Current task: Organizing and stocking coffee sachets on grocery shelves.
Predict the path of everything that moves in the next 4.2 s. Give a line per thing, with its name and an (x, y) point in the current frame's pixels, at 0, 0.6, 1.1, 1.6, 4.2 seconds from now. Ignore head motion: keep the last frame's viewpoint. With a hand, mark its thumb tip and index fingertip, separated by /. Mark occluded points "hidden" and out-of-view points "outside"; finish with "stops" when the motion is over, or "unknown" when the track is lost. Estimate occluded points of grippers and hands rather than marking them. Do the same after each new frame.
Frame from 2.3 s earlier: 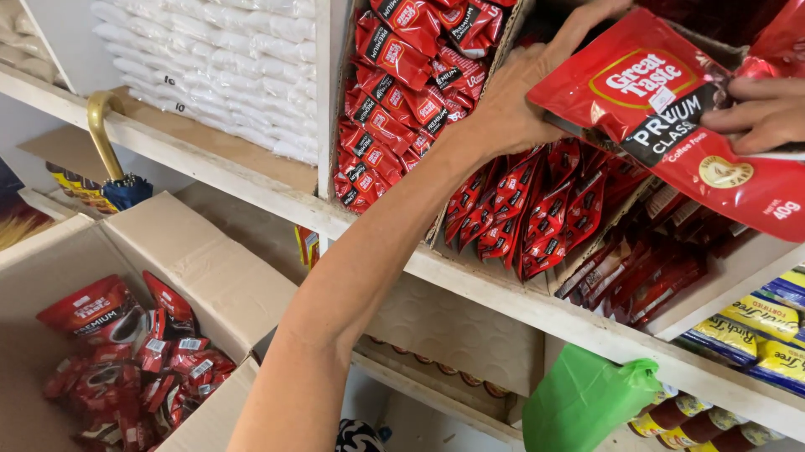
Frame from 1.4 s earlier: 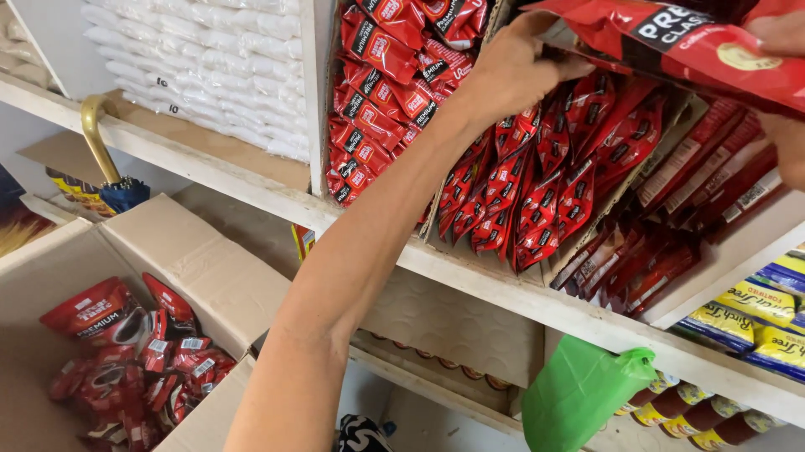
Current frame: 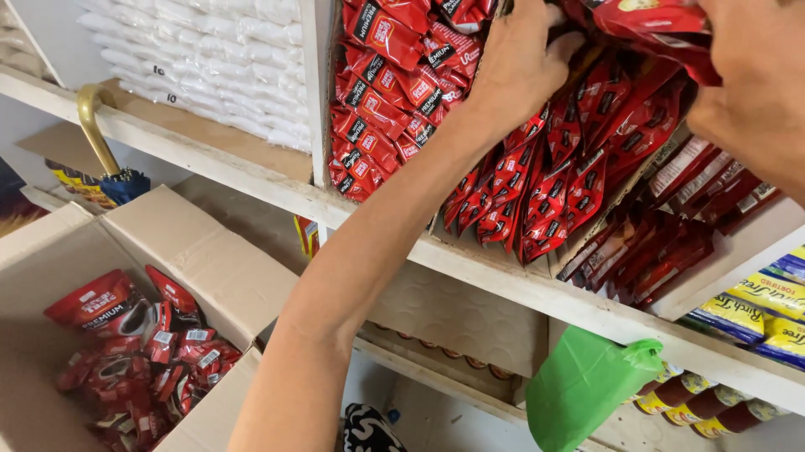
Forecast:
red Great Taste coffee pouch: (654, 28) (627, 18) (597, 9) (622, 2) hidden
left hand: (569, 35)/outside (557, 45)/outside (551, 47)/outside (611, 37)/outside unknown
right hand: (695, 86)/(682, 12) (651, 63)/(670, 12) (672, 48)/(668, 24) (583, 99)/(653, 4) (642, 157)/(641, 167)

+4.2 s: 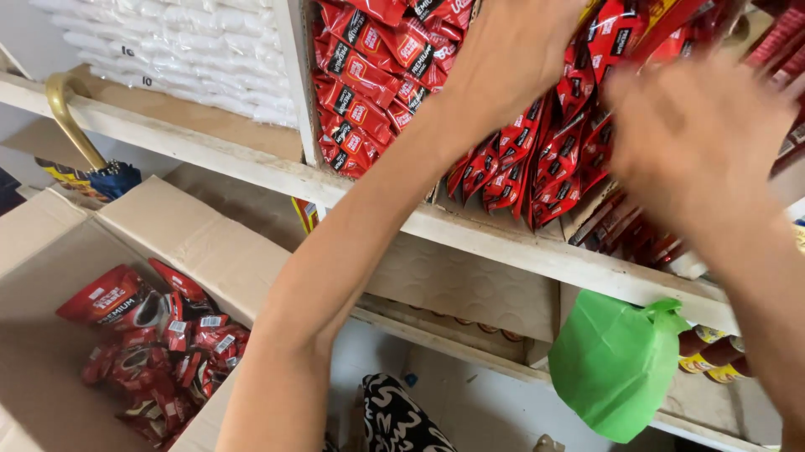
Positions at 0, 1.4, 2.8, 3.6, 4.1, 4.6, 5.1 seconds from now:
right hand: (657, 111)/(656, 123) (579, 220)/(595, 239) (570, 223)/(585, 246) (569, 226)/(584, 245) (570, 225)/(584, 250) (567, 223)/(583, 245) (578, 234)/(583, 245)

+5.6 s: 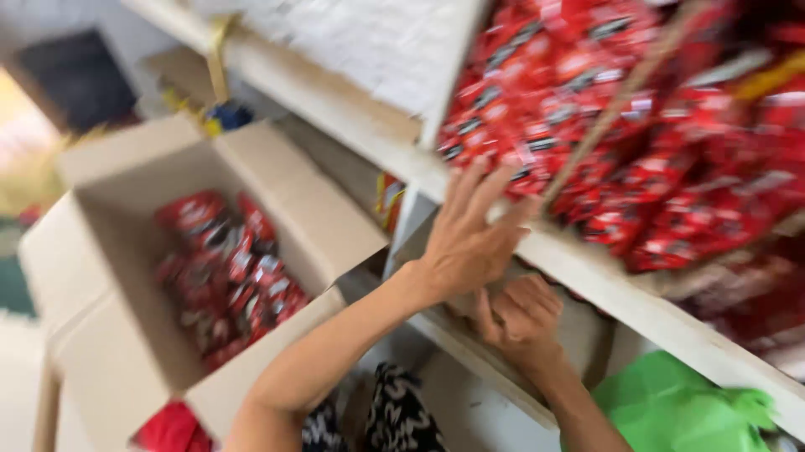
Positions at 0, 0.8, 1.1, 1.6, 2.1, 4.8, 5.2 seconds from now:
red Great Taste coffee pouch: (255, 223) (255, 223) (255, 223) (255, 223) (255, 223) (326, 209) (326, 203)
red Great Taste coffee pouch: (199, 220) (199, 220) (199, 220) (199, 220) hidden (234, 230) (240, 212)
large open cardboard box: (208, 276) (182, 313) (175, 313) (162, 307) (172, 303) (213, 295) (213, 295)
left hand: (515, 231)/(529, 197) (271, 396)/(244, 374) (260, 412)/(248, 413) (268, 409)/(254, 402) (193, 263)/(194, 245) (242, 199)/(248, 204) (227, 224)/(218, 206)
right hand: (477, 292)/(490, 300) (313, 362)/(307, 331) (315, 368)/(321, 349) (313, 376)/(317, 347) (261, 335)/(255, 326) (318, 232)/(340, 231) (321, 230)/(341, 227)

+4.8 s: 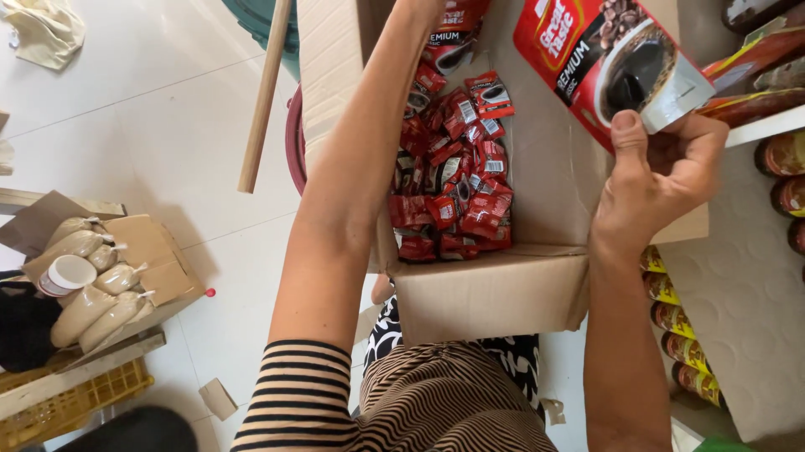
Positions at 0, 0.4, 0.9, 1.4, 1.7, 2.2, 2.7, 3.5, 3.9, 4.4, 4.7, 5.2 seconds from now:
red Great Taste coffee pouch: (606, 63) (618, 52) (603, 48) (533, 142) (512, 155) (578, 124) (698, 35) (736, 32) (727, 30) (638, 67) (640, 62) (631, 69)
red Great Taste coffee pouch: (453, 31) (468, 7) (466, 4) (491, 55) (518, 109) (613, 62) (591, 12) outside outside (713, 24) (734, 20) (733, 7)
left hand: outside/(494, 1) (453, 20)/outside outside unknown
right hand: (629, 109)/(663, 124) (642, 109)/(675, 120) (630, 103)/(655, 101) (583, 151)/(585, 141) (548, 155)/(553, 138) (642, 136)/(660, 143) (701, 119)/(710, 96) (672, 124)/(676, 95) (677, 125)/(675, 98) (681, 136)/(694, 138) (686, 142)/(711, 134) (678, 131)/(722, 125)

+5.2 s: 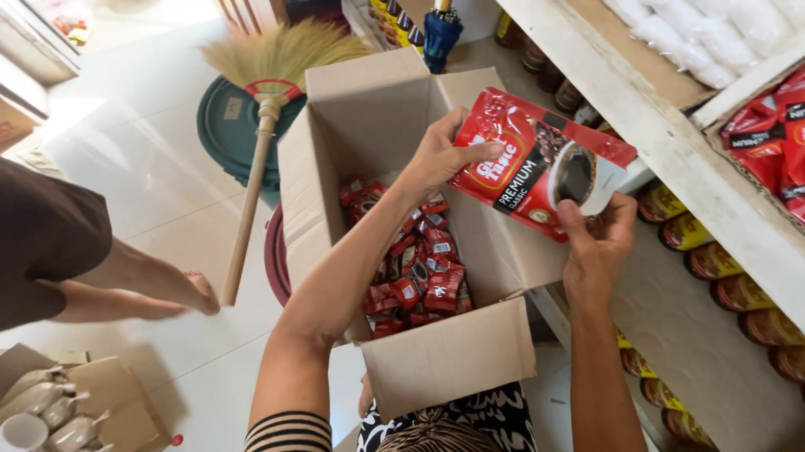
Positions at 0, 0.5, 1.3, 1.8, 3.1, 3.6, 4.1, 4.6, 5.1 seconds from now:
red Great Taste coffee pouch: (528, 167) (530, 176) (537, 186) (523, 185) (530, 215) (630, 188) (665, 215) (649, 213) (643, 212)
red Great Taste coffee pouch: (560, 132) (558, 133) (563, 145) (548, 158) hidden hidden (630, 173) (601, 162) (597, 159)
left hand: (500, 150)/(489, 130) (494, 147)/(493, 124) (505, 163)/(495, 148) (494, 168)/(486, 152) (499, 159)/(505, 154) (627, 198)/(643, 181) (676, 213)/(691, 201) (659, 207)/(669, 194) (660, 178)/(678, 175)
right hand: (569, 203)/(597, 195) (567, 203)/(591, 200) (591, 213)/(602, 218) (582, 215)/(579, 233) (567, 290)/(534, 257) (624, 285)/(607, 251) (677, 325)/(643, 278) (682, 316)/(660, 278) (659, 324)/(640, 273)

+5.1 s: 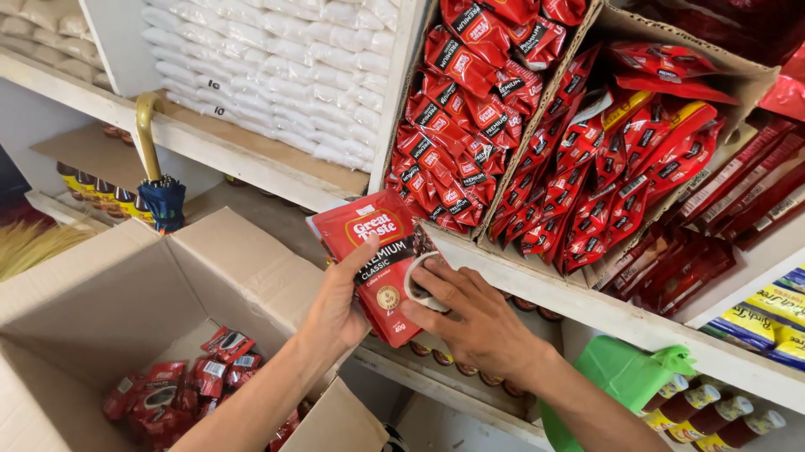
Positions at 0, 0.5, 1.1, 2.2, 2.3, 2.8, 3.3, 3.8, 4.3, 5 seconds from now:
red Great Taste coffee pouch: (384, 264) (391, 260) (473, 243) (411, 224) (406, 221) (394, 145) (566, 84) (637, 1) outside outside
red Great Taste coffee pouch: (333, 245) (344, 219) (389, 242) hidden hidden hidden (496, 61) (611, 34) outside outside
left hand: (375, 239)/(388, 229) (378, 230)/(392, 221) (345, 210)/(390, 207) (407, 218)/(411, 203) (400, 210)/(407, 197) (369, 141)/(399, 134) (510, 66)/(544, 68) outside/(582, 6) outside outside
right hand: (446, 329)/(406, 306) (445, 320)/(423, 305) (509, 274)/(524, 250) (455, 297)/(428, 280) (445, 280)/(425, 269) (430, 203)/(432, 193) (582, 152)/(602, 141) (642, 78)/(695, 34) outside outside

